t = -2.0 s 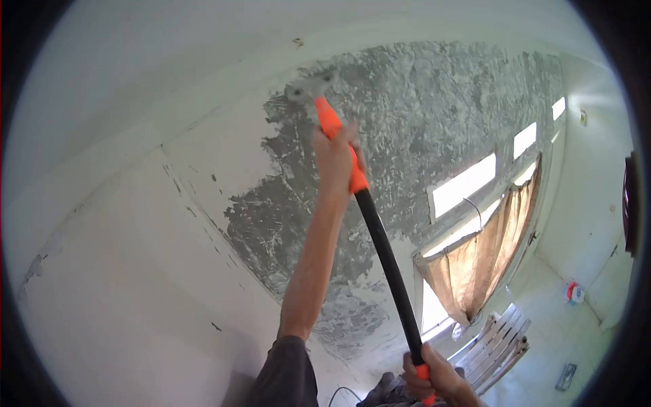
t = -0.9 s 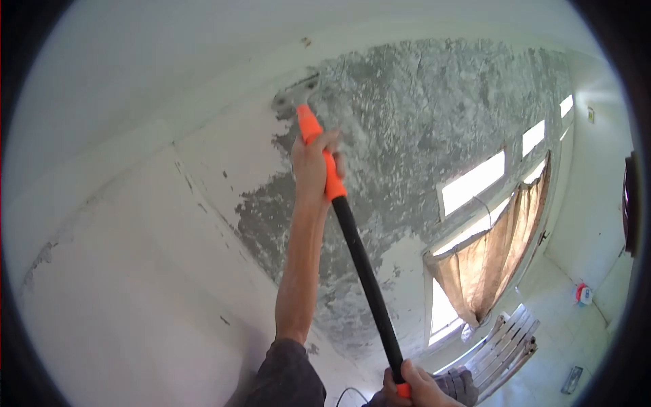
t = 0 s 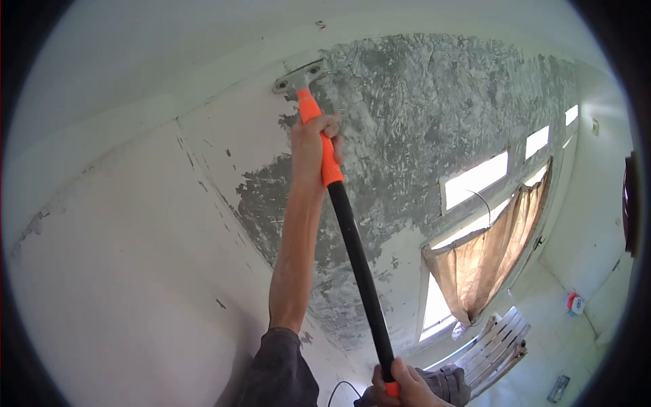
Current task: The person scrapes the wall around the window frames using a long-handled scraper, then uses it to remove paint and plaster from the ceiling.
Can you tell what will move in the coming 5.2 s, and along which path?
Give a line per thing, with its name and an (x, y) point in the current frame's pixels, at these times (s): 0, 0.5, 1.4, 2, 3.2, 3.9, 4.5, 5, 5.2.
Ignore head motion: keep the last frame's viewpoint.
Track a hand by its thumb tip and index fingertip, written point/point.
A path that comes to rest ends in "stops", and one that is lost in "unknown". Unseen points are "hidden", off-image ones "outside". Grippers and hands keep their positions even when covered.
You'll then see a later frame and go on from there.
long-handled orange and black scraper: (335, 184) (332, 186) (325, 194) (325, 192) (343, 191) (314, 193) (308, 184) (378, 226) (383, 215)
left hand: (332, 118)/(330, 120) (330, 116)/(331, 124) (323, 134)/(319, 140) (318, 114)/(312, 122) (339, 119)/(331, 127) (313, 124)/(311, 125) (310, 115)/(304, 116) (357, 159)/(346, 153) (359, 151)/(349, 148)
right hand: (400, 356)/(385, 390) (395, 350)/(381, 384) (392, 347)/(384, 381) (392, 344)/(382, 378) (413, 345)/(401, 378) (378, 354)/(365, 386) (369, 345)/(357, 374) (451, 352)/(444, 371) (473, 330)/(456, 351)

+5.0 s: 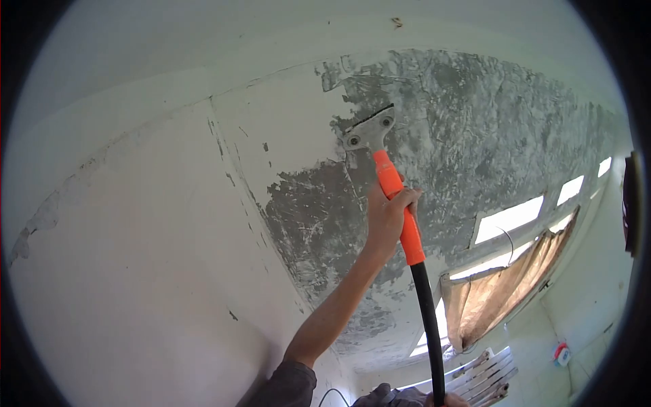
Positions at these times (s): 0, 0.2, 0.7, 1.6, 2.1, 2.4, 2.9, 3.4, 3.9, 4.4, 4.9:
long-handled orange and black scraper: (416, 263) (427, 258) (428, 248) (422, 234) (412, 248) (410, 246) (407, 233) (403, 241) (407, 244) (415, 243) (422, 233)
left hand: (415, 191)/(403, 180) (420, 183)/(408, 175) (420, 180)/(406, 171) (417, 166)/(403, 154) (409, 181)/(397, 170) (408, 180)/(394, 168) (400, 163)/(389, 150) (397, 173)/(384, 162) (399, 177)/(389, 162) (402, 179)/(391, 164) (407, 166)/(397, 154)
right hand: (447, 393)/outside (476, 383)/(455, 398) (461, 298)/(429, 306) (452, 281)/(420, 291) (440, 295)/(410, 304) (437, 296)/(405, 304) (437, 283)/(403, 292) (433, 290)/(400, 298) (436, 291)/(404, 298) (443, 290)/(415, 295) (451, 283)/(424, 287)

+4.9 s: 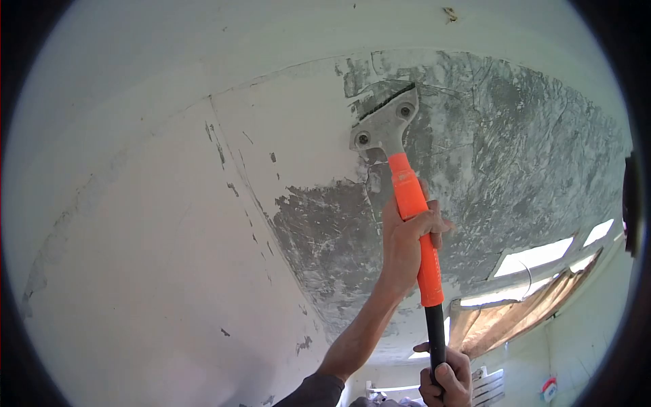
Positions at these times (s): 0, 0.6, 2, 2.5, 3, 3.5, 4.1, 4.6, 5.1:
long-handled orange and black scraper: (432, 303) (424, 294) (429, 314) (430, 314) (413, 331) (417, 327) (414, 325) (409, 322) (405, 321)
left hand: (436, 219)/(428, 200) (430, 209)/(420, 180) (441, 241)/(436, 216) (443, 239)/(432, 217) (416, 269)/(409, 249) (416, 259)/(407, 239) (411, 258)/(405, 241) (407, 258)/(400, 237) (404, 252)/(390, 233)
right hand: (446, 361)/(420, 348) (435, 357)/(407, 343) (437, 368)/(413, 353) unknown

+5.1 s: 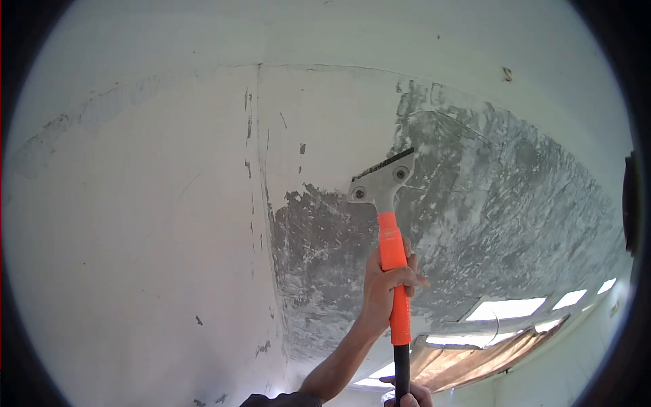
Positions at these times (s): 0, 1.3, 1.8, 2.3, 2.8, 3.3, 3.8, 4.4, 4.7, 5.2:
long-handled orange and black scraper: (401, 342) (402, 334) (402, 337) (398, 291) (400, 348) (402, 349) (400, 354) (393, 346) (391, 352) (389, 341)
left hand: (415, 275)/(405, 254) (416, 259)/(408, 248) (417, 261)/(410, 247) (416, 200)/(404, 186) (406, 283)/(400, 266) (409, 282)/(403, 266) (411, 285)/(405, 269) (409, 271)/(401, 255) (408, 280)/(399, 266) (403, 267)/(395, 252)
right hand: (411, 393)/(387, 380) (417, 379)/(386, 373) (415, 384)/(386, 375) (414, 345)/(375, 342) (417, 390)/(394, 392) (425, 389)/(391, 381) (424, 398)/(388, 391) (410, 387)/(378, 402) (410, 392)/(375, 406) (406, 376)/(375, 390)

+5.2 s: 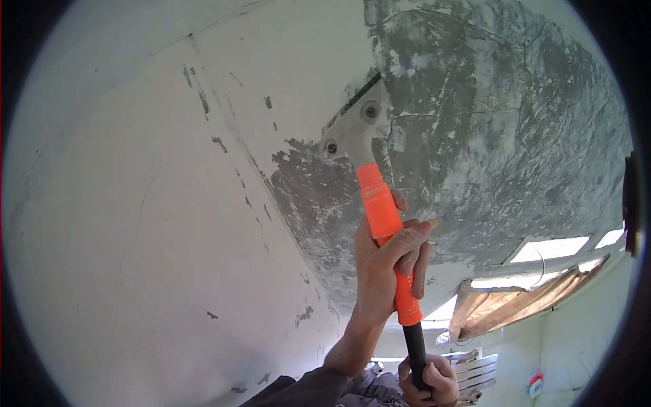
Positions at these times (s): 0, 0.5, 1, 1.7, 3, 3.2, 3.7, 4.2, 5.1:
long-handled orange and black scraper: (411, 322) (384, 300) (412, 328) (378, 301) (379, 322) (372, 325) (338, 291) (365, 306) (355, 291)
left hand: (419, 228)/(407, 207) (371, 189)/(367, 158) (411, 240)/(401, 221) (377, 192)/(364, 168) (380, 229)/(367, 218) (376, 231)/(364, 222) (333, 186)/(320, 176) (360, 212)/(348, 204) (343, 189)/(331, 178)
right hand: (435, 357)/(402, 371) (421, 350)/(380, 367) (440, 366)/(408, 380) (413, 344)/(377, 356) (406, 364)/(379, 370) (398, 366)/(371, 371) (374, 334)/(347, 343) (398, 349)/(372, 360) (393, 333)/(365, 347)

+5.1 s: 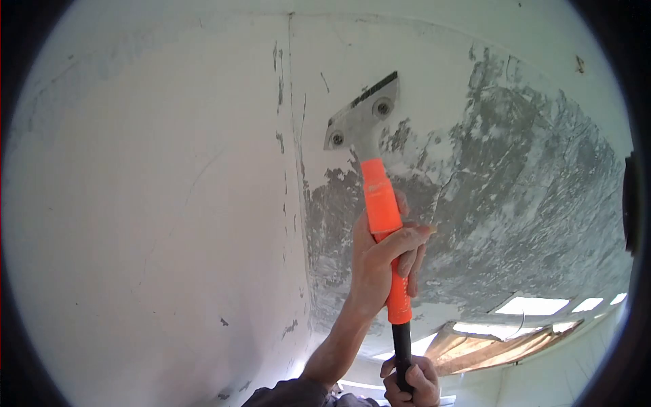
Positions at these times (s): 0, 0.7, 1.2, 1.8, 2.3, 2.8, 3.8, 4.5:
long-handled orange and black scraper: (400, 321) (426, 360) (404, 319) (424, 353) (423, 347) (428, 351) (416, 348) (410, 351)
left hand: (419, 229)/(405, 215) (454, 290)/(443, 282) (419, 233)/(408, 218) (440, 277)/(431, 267) (437, 267)/(425, 255) (445, 270)/(434, 257) (430, 273)/(426, 253) (416, 278)/(414, 256)
right hand: (419, 360)/(383, 371) (436, 392)/(404, 398) (421, 361)/(388, 373) (435, 387)/(406, 395) (435, 385)/(406, 393) (439, 388)/(411, 395) (428, 392)/(398, 397) (422, 395)/(396, 399)

